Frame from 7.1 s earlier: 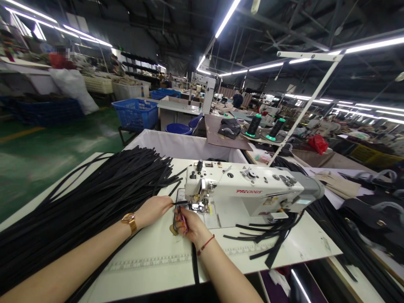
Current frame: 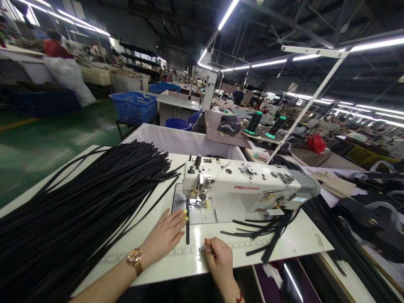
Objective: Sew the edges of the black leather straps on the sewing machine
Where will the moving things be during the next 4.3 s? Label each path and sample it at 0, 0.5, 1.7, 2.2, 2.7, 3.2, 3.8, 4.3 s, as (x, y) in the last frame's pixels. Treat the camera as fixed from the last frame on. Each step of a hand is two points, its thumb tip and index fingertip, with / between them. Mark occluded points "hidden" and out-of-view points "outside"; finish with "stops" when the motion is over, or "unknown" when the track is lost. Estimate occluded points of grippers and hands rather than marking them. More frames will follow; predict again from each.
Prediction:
black leather strap: (187, 221) (188, 207) hidden hidden (179, 179) (174, 187) (188, 236) (195, 265)
pink thread snips: hidden hidden hidden hidden hidden hidden (203, 243) outside
left hand: (184, 232)/(189, 219) (184, 230)/(189, 220) (183, 219)/(189, 211) unknown
right hand: (210, 243)/(211, 256) (210, 243)/(210, 256) (208, 244)/(209, 255) (207, 242)/(208, 254) (207, 243)/(208, 254) (206, 242)/(207, 253) (198, 243)/(195, 233) outside

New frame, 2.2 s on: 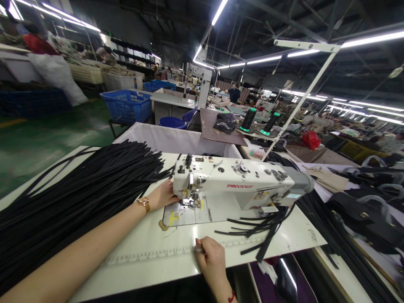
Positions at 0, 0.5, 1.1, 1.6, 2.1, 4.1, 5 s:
black leather strap: hidden (171, 178) (167, 188) (180, 237) (186, 267) (217, 284) (178, 256)
pink thread snips: hidden hidden hidden (196, 244) outside outside (186, 286)
right hand: (200, 243)/(201, 255) (200, 243)/(201, 255) (199, 243)/(200, 254) (191, 244)/(187, 233) outside outside (176, 285)/(171, 294)

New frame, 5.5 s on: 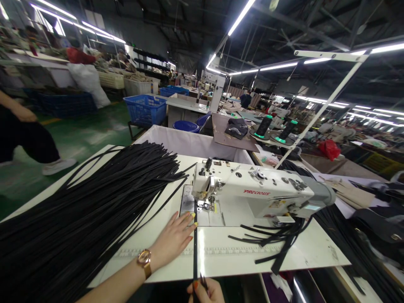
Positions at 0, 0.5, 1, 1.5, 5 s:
black leather strap: (195, 253) (196, 250) (196, 252) (191, 251) (196, 227)

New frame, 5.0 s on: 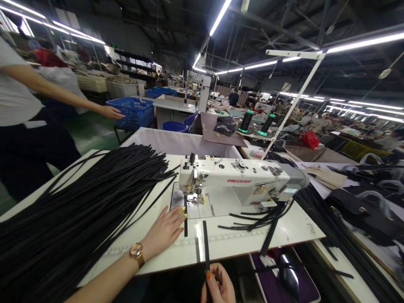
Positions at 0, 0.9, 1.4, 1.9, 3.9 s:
black leather strap: (186, 219) hidden hidden hidden (176, 191)
black leather strap: (207, 257) (200, 251) (197, 246) (186, 232) (190, 250)
left hand: (182, 227)/(188, 216) (184, 219)/(187, 208) (183, 218)/(187, 206) (181, 215)/(186, 208) (169, 191)/(168, 195)
right hand: (208, 269)/(203, 274) (202, 261)/(198, 269) (197, 247)/(193, 242) (187, 221)/(183, 216) (178, 207)/(174, 212)

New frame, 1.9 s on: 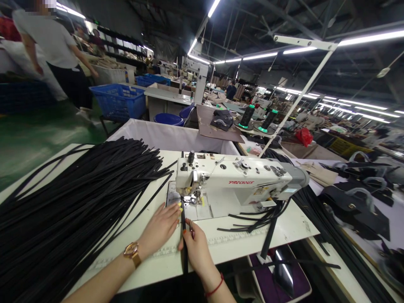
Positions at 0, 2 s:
black leather strap: (184, 240) (189, 261)
left hand: (177, 220)/(183, 211) (165, 193)/(163, 197)
right hand: (185, 228)/(180, 221) (175, 213)/(170, 219)

